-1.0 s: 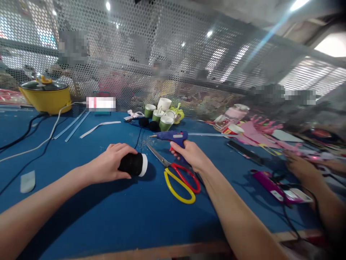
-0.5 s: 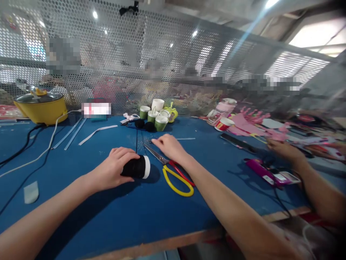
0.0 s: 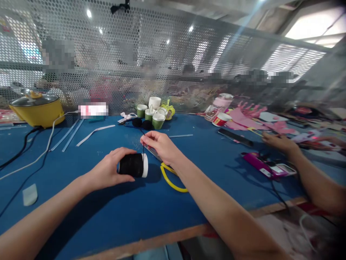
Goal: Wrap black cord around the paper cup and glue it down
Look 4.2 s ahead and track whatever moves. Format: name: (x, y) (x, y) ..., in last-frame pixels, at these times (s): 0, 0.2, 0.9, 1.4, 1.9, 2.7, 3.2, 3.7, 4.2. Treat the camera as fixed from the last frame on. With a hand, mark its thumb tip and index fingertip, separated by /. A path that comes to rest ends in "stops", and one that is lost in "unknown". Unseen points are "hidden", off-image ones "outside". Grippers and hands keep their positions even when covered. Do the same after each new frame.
paper cup wrapped in black cord: (134, 165) (134, 168) (136, 167) (136, 165) (134, 168) (130, 160) (130, 158) (128, 156) (129, 155)
left hand: (134, 177)/(136, 153) (135, 179)/(137, 157) (135, 177)/(140, 158) (134, 176)/(139, 155) (136, 178)/(137, 158) (135, 165)/(130, 152) (134, 163)/(130, 152) (132, 157)/(128, 150) (132, 159)/(128, 147)
right hand: (140, 139)/(142, 142) (141, 139)/(143, 142) (139, 147)/(142, 150) (137, 148)/(140, 151) (136, 148)/(138, 151) (141, 151)/(140, 150) (142, 152)/(140, 149) (151, 143)/(144, 145) (144, 143)/(145, 146)

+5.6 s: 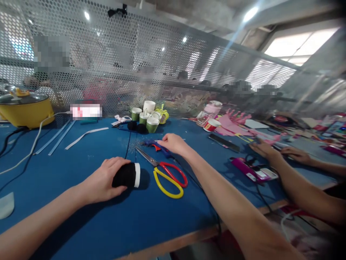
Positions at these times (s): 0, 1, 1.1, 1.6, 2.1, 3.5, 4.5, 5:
paper cup wrapped in black cord: (127, 176) (121, 167) stops
blue hot glue gun: (158, 146) (154, 147) (157, 146) (158, 158) (158, 161) (157, 156) (155, 155) (158, 159)
left hand: (123, 184)/(131, 163) (114, 175)/(123, 157) (114, 175)/(122, 156) (112, 174)/(121, 154) (113, 174)/(122, 154) (114, 174)/(125, 158) stops
right hand: (158, 142)/(162, 144) (153, 160)/(150, 160) (153, 160)/(152, 160) (154, 166)/(155, 170) (154, 165)/(156, 171) (156, 163)/(155, 169) (153, 160)/(160, 167) (156, 166)/(163, 174)

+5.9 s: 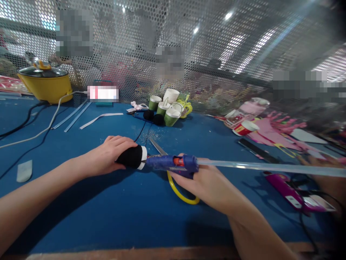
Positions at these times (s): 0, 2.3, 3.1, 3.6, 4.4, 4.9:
paper cup wrapped in black cord: (132, 157) (134, 157) (135, 163) (137, 167) (140, 160) (141, 157)
blue hot glue gun: (175, 163) hidden hidden (184, 145) stops
left hand: (124, 164)/(137, 148) (128, 165)/(139, 148) (134, 174)/(139, 152) (136, 179)/(142, 157) (137, 168)/(144, 151) (137, 169)/(142, 147)
right hand: (173, 168)/(172, 173) (159, 133)/(165, 144) (151, 128)/(152, 136) (148, 132)/(150, 140) (144, 136)/(148, 143) (142, 137)/(147, 143)

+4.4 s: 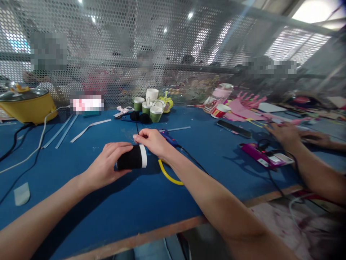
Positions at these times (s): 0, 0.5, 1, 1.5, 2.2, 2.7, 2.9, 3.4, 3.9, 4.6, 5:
blue hot glue gun: (167, 136) (167, 136) (167, 136) (167, 136) (167, 136) (161, 130) (161, 128) (159, 142) (159, 148) (159, 150) (158, 151)
left hand: (131, 165)/(134, 149) (132, 167)/(133, 146) (132, 165)/(129, 148) (133, 170)/(133, 150) (131, 172)/(136, 154) (130, 174)/(134, 155) (128, 172)/(132, 154) (125, 167)/(127, 150) stops
right hand: (133, 136)/(138, 142) (131, 137)/(136, 142) (128, 140)/(133, 144) (129, 140)/(134, 143) (162, 122)/(163, 126) (168, 138)/(167, 132) (163, 138)/(165, 139) (159, 153)/(163, 158) (161, 156)/(163, 161) (161, 158)/(166, 162) (162, 159)/(166, 163)

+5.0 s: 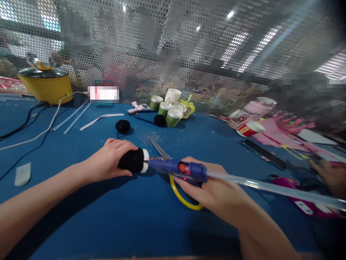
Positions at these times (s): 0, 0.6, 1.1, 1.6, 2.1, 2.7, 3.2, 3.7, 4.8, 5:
paper cup wrapped in black cord: (134, 160) (136, 162) (136, 162) (136, 163) (135, 162) (134, 162) (134, 162) (135, 163) (143, 170) (145, 172)
blue hot glue gun: (180, 170) (179, 162) (181, 163) (182, 163) (181, 166) (179, 175) (181, 166) (175, 157) (186, 147) (186, 147)
left hand: (131, 171)/(137, 152) (131, 171)/(138, 155) (129, 171)/(140, 156) (129, 171)/(140, 156) (128, 171)/(139, 155) (130, 172)/(138, 154) (129, 172)/(139, 154) (130, 171)/(139, 155) (134, 176)/(148, 163) (133, 174)/(150, 168)
right hand: (177, 174)/(181, 181) (176, 167)/(178, 174) (176, 167)/(178, 175) (177, 168)/(180, 176) (177, 170)/(182, 181) (177, 179)/(177, 182) (177, 171)/(177, 176) (171, 163)/(184, 176) (149, 137)/(147, 156) (142, 142)/(139, 158)

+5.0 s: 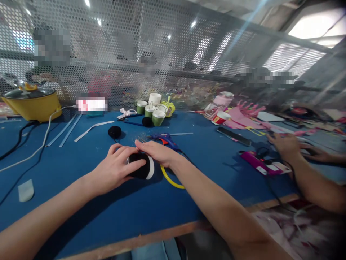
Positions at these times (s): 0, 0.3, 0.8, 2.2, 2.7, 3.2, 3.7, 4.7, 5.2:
paper cup wrapped in black cord: (140, 166) (140, 166) (137, 170) (141, 169) (140, 166) (131, 153) (130, 154) (138, 170) (138, 169)
left hand: (130, 170)/(144, 162) (132, 171)/(143, 159) (139, 180)/(138, 159) (141, 183)/(143, 160) (141, 179)/(142, 157) (132, 163)/(129, 145) (133, 162)/(130, 146) (138, 180)/(143, 149) (138, 179)/(139, 143)
right hand: (134, 141)/(133, 155) (137, 149)/(140, 150) (149, 133)/(147, 135) (139, 143)/(142, 149) (137, 147)/(141, 152) (144, 137)/(146, 148) (141, 145)/(142, 148) (146, 135)/(134, 152) (146, 137)/(132, 153)

